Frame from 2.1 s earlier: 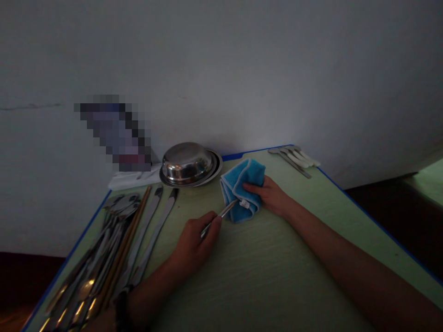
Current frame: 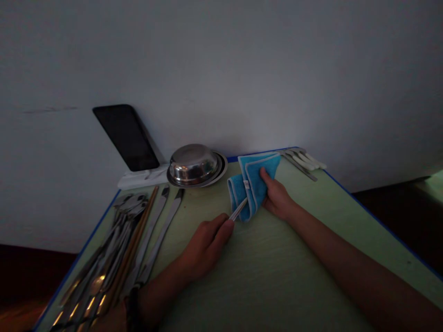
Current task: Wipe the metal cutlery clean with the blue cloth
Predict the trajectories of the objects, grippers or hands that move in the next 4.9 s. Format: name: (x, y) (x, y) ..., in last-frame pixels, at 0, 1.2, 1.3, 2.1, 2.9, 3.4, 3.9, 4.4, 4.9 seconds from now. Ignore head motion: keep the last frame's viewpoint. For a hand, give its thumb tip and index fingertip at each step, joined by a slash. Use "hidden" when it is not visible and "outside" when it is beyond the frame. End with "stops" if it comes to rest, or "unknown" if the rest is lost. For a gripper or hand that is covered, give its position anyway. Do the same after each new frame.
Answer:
blue cloth with white trim: (252, 184) (252, 186) (253, 187) (254, 180) (245, 184) (245, 182) (248, 174) (244, 180) (242, 180)
long-handled metal spoon: (238, 210) (244, 219) (244, 219) (245, 209) (232, 204) stops
left hand: (233, 222)/(229, 240) (157, 169)/(141, 155) (156, 170)/(143, 157) (233, 225)/(232, 210) (229, 213)/(228, 209) (232, 209)/(227, 227) (232, 213)/(234, 219) (231, 212)/(229, 226) (230, 211)/(231, 224)
right hand: (260, 168)/(250, 171) (255, 173)/(250, 175) (255, 173)/(250, 175) (259, 171)/(254, 180) (245, 179)/(243, 183) (248, 174)/(244, 180) (254, 162)/(246, 166) (247, 173)/(240, 175) (244, 176)/(239, 173)

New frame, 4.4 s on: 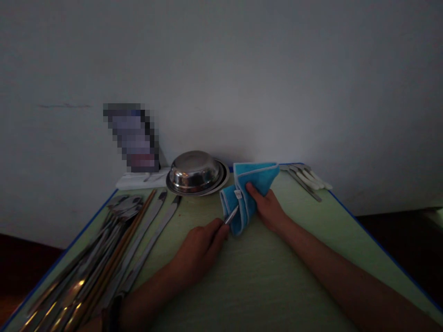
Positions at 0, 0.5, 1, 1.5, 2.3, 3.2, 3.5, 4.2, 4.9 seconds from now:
left hand: (228, 228)/(224, 243) (227, 227)/(226, 242) (224, 224)/(219, 248) (226, 226)/(220, 248) (220, 219)/(217, 242) (234, 237)/(228, 255) (226, 227)/(230, 214) (230, 236)/(235, 215) (227, 234)/(229, 220)
right hand: (248, 187)/(242, 188) (245, 190)/(240, 186) (260, 176)/(251, 176) (249, 183)/(245, 181) (260, 176)/(251, 177) (249, 188)/(245, 184) (253, 195)/(252, 189) (247, 185)/(242, 186) (246, 188)/(243, 185)

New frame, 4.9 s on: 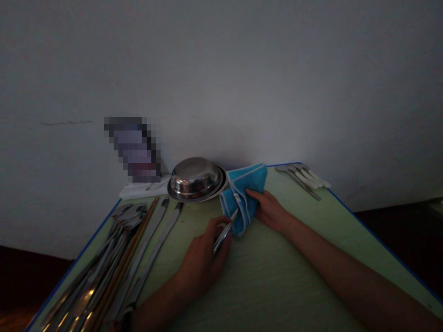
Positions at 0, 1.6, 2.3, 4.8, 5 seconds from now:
blue cloth with white trim: (242, 196) (244, 193) hidden hidden (248, 212)
long-handled metal spoon: (231, 222) (232, 219) (244, 213) (239, 212) (234, 212)
left hand: (229, 237)/(231, 224) (228, 233)/(226, 256) (229, 239)/(230, 244) (227, 230)/(225, 251) (223, 226)/(221, 250)
right hand: (246, 191)/(243, 188) (253, 183)/(243, 184) unknown

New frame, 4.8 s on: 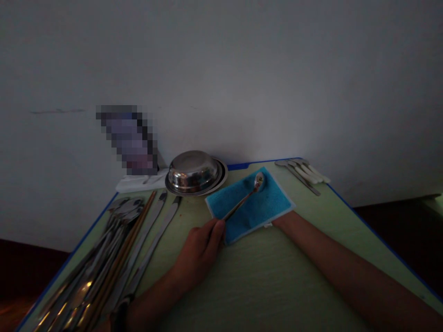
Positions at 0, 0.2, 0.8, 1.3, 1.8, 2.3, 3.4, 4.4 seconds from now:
blue cloth with white trim: hidden (247, 206) (244, 195) (235, 196) (236, 195) (237, 194) stops
long-handled metal spoon: (237, 206) (232, 206) (229, 209) (228, 211) (230, 215) (230, 214) (231, 216) (236, 218)
left hand: (225, 224)/(223, 244) (221, 220)/(219, 244) (216, 222)/(214, 248) (221, 221)/(219, 244) (224, 227)/(219, 254) (223, 224)/(221, 248) (228, 231)/(231, 229) (232, 235)/(233, 231)

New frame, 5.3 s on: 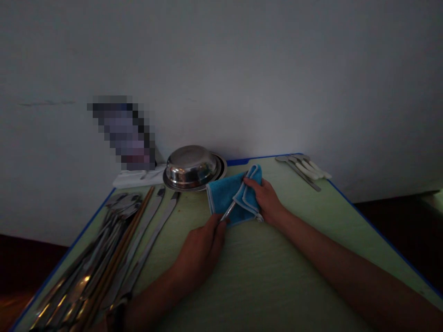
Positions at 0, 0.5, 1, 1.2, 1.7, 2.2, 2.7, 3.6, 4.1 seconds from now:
long-handled metal spoon: (228, 212) (231, 209) (230, 209) (229, 206) (229, 203) (225, 212) (229, 221) (234, 223) (231, 219)
left hand: (225, 224)/(229, 223) (225, 225)/(229, 228) (225, 223)/(229, 229) (223, 220)/(228, 223) (222, 219)/(229, 211) (225, 223)/(229, 233) (228, 233)/(232, 232) (231, 238)/(234, 241) (228, 236)/(235, 236)
right hand: (245, 179)/(243, 180) (245, 185)/(245, 186) (245, 185)/(246, 186) (246, 187)/(248, 188) (262, 168)/(251, 164) (244, 180)/(238, 180) (238, 187)/(236, 187) (242, 184)/(241, 184) (242, 198)/(241, 188)

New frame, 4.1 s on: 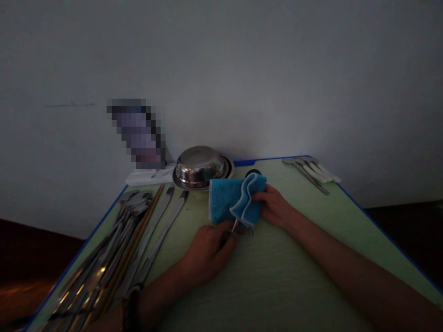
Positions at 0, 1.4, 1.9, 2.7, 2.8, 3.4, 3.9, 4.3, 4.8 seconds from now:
left hand: (236, 236)/(242, 236) (237, 232)/(227, 255) (236, 230)/(226, 253) (237, 229)/(230, 248) stops
right hand: (249, 199)/(248, 189) (249, 182)/(245, 187) (247, 189)/(245, 187) stops

